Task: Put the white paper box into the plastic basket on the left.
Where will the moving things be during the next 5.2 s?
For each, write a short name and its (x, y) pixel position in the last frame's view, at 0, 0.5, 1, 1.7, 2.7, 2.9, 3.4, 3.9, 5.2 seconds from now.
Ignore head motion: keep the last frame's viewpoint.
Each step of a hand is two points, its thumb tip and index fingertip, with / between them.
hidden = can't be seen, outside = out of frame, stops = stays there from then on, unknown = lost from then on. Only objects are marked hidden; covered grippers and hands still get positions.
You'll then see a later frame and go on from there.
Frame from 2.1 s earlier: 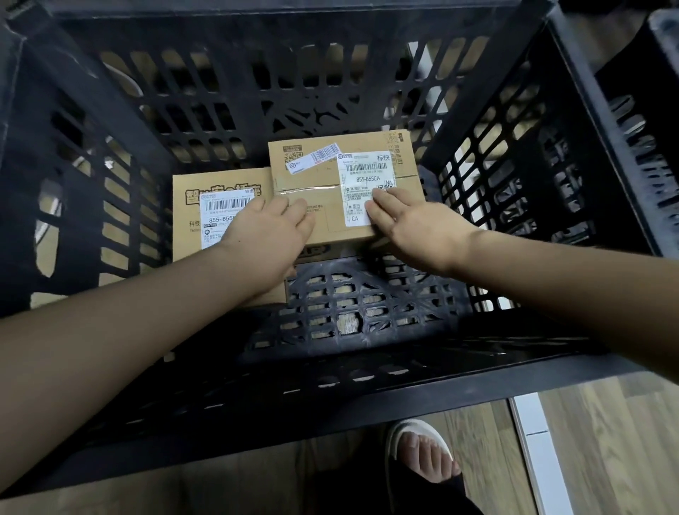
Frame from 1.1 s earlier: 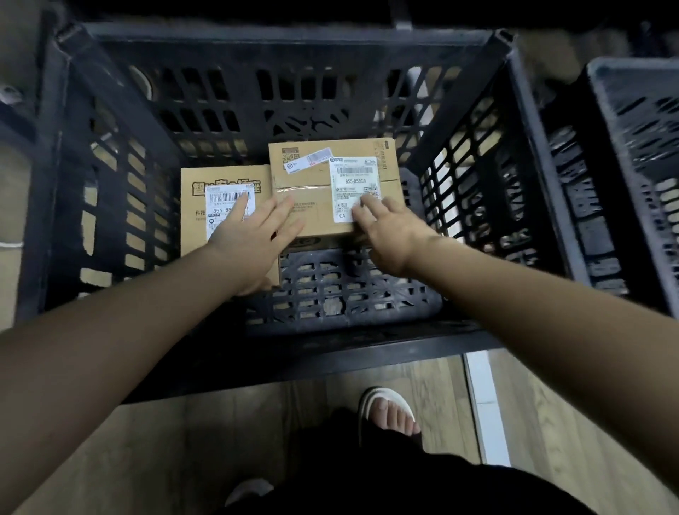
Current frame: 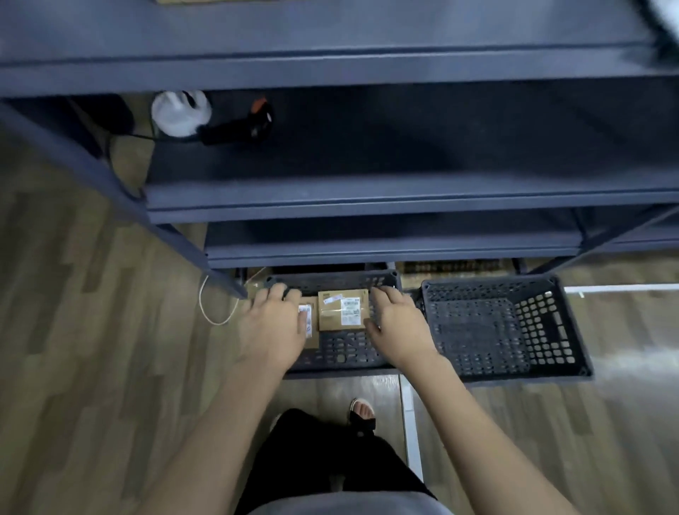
white paper box: hidden outside outside outside outside outside (209, 49) (233, 113) (354, 247)
left hand: (305, 301)/(299, 286) (234, 152)/(235, 129) outside outside outside (154, 31)/outside (89, 61)/outside (101, 95)/outside (307, 281)/(295, 207)
right hand: (367, 316)/(373, 284) (300, 173)/(314, 132) outside outside outside (266, 9)/outside (239, 120)/outside (249, 158)/(258, 31) (415, 265)/(401, 197)

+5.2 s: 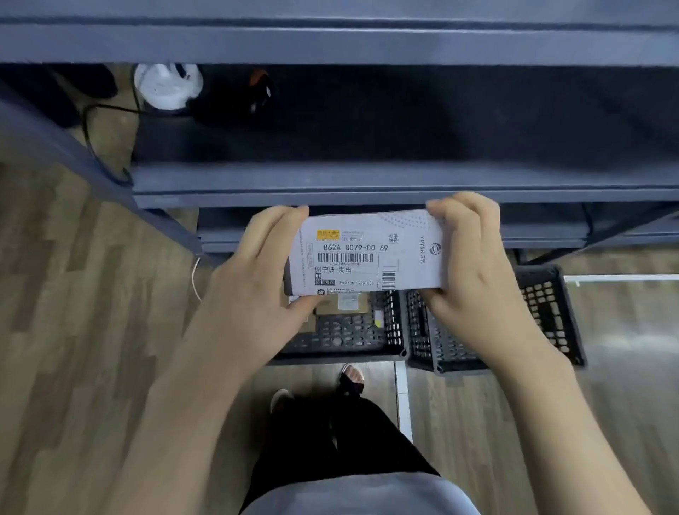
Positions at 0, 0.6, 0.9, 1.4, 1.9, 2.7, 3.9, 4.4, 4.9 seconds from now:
white paper box: (366, 253) (299, 337) (305, 336) (304, 339) (303, 341) (299, 341) (298, 342) stops
left hand: (317, 294)/(305, 214) (276, 353)/(271, 317) (286, 348)/(286, 317) (284, 350)/(289, 327) (284, 340)/(288, 327) (278, 354)/(287, 345) (281, 350)/(289, 339) (259, 317)/(269, 292) (227, 279)/(222, 238)
right hand: (435, 278)/(427, 205) (325, 354)/(323, 318) (327, 348)/(325, 322) (325, 344)/(319, 325) (320, 344)/(315, 330) (326, 346)/(312, 338) (316, 347)/(306, 337) (325, 310)/(306, 292) (279, 273)/(285, 221)

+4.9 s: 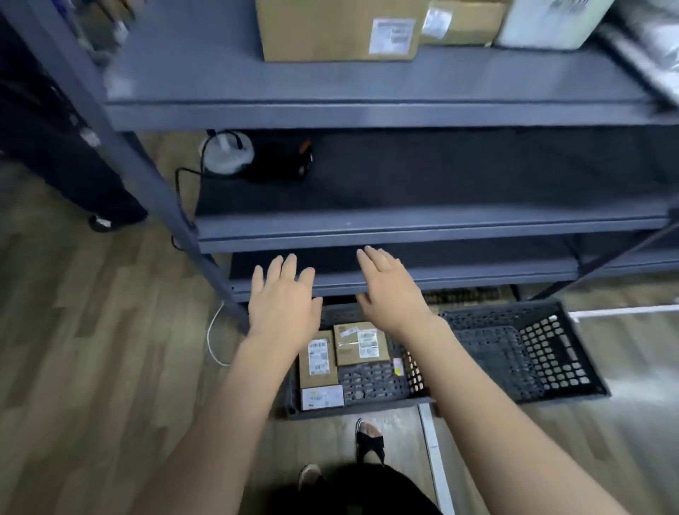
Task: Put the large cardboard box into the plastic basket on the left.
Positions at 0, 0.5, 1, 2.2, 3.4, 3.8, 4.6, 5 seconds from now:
large flat cardboard box: (339, 27) (339, 27) (339, 27) outside (440, 148) (390, 179) (413, 224) (385, 202)
left hand: (321, 289)/(312, 257) (377, 197)/(359, 162) (372, 102)/(349, 65) (291, 38)/outside (418, 277)/(337, 146) (368, 227)/(281, 126) (365, 246)/(370, 118) (333, 236)/(334, 163)
right hand: (358, 286)/(360, 243) (406, 214)/(416, 168) (432, 116)/(443, 67) (365, 50)/outside (534, 185)/(561, 112) (479, 226)/(508, 122) (453, 260)/(420, 170) (461, 255)/(486, 131)

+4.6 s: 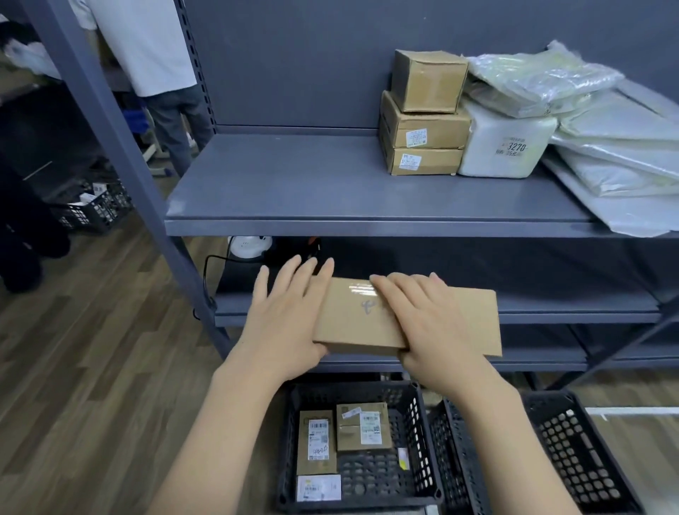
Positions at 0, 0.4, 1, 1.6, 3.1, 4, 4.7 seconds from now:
large flat cardboard box: (382, 316) (358, 296) (364, 287) (360, 313) (440, 288) (407, 227) (398, 192)
left hand: (333, 335)/(335, 247) (309, 326)/(310, 274) (328, 348)/(322, 266) (322, 359)/(323, 289) (387, 387)/(358, 242) (364, 352)/(323, 236) (348, 317)/(337, 229)
right hand: (406, 350)/(376, 279) (409, 346)/(421, 256) (422, 341)/(425, 276) (428, 366)/(460, 266) (481, 364)/(496, 291) (456, 334)/(499, 250) (447, 317)/(491, 251)

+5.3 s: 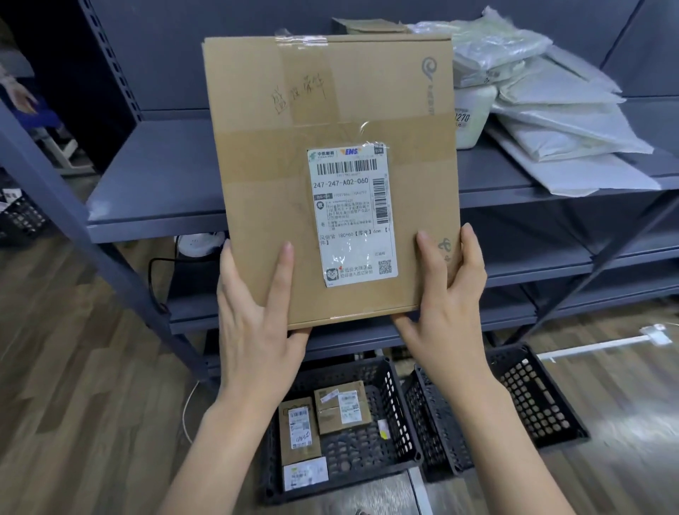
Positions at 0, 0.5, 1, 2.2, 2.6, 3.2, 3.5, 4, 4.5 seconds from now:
large flat cardboard box: (337, 178) (308, 268) (312, 334) (314, 443) (309, 442) (308, 440) (307, 447) (309, 446) (312, 442)
left hand: (291, 322)/(285, 239) (296, 392)/(301, 316) (302, 456)/(296, 385) (302, 472)/(290, 438) (299, 470)/(289, 451) (303, 464)/(289, 418) (303, 469)/(290, 428) (302, 466)/(290, 419) (304, 466)/(293, 423)
right hand: (404, 312)/(422, 233) (385, 374)/(398, 315) (383, 436)/(387, 376) (334, 464)/(332, 430) (327, 453)/(329, 430) (325, 458)/(317, 416) (327, 459)/(321, 427) (323, 450)/(324, 417) (334, 448)/(328, 418)

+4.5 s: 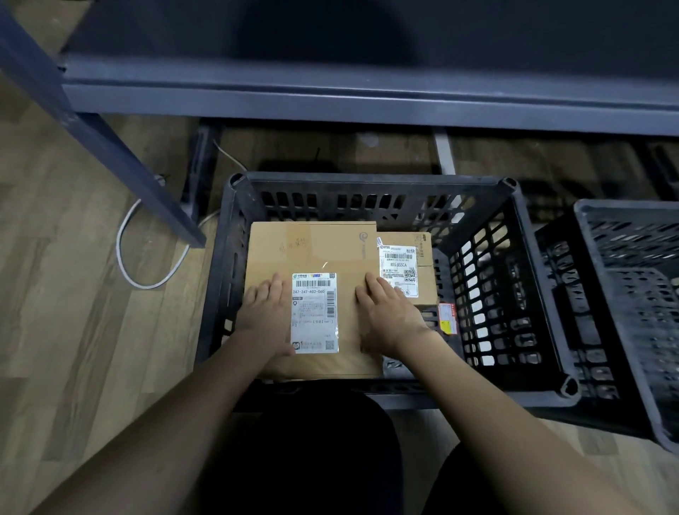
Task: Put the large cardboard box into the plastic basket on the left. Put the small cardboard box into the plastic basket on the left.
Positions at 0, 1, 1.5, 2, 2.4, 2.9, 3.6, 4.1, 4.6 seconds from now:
large flat cardboard box: (313, 299) (307, 251) stops
left hand: (298, 349)/(285, 271) (112, 176)/(123, 60) unknown
right hand: (361, 331)/(358, 276) (521, 272)/(436, 137) unknown

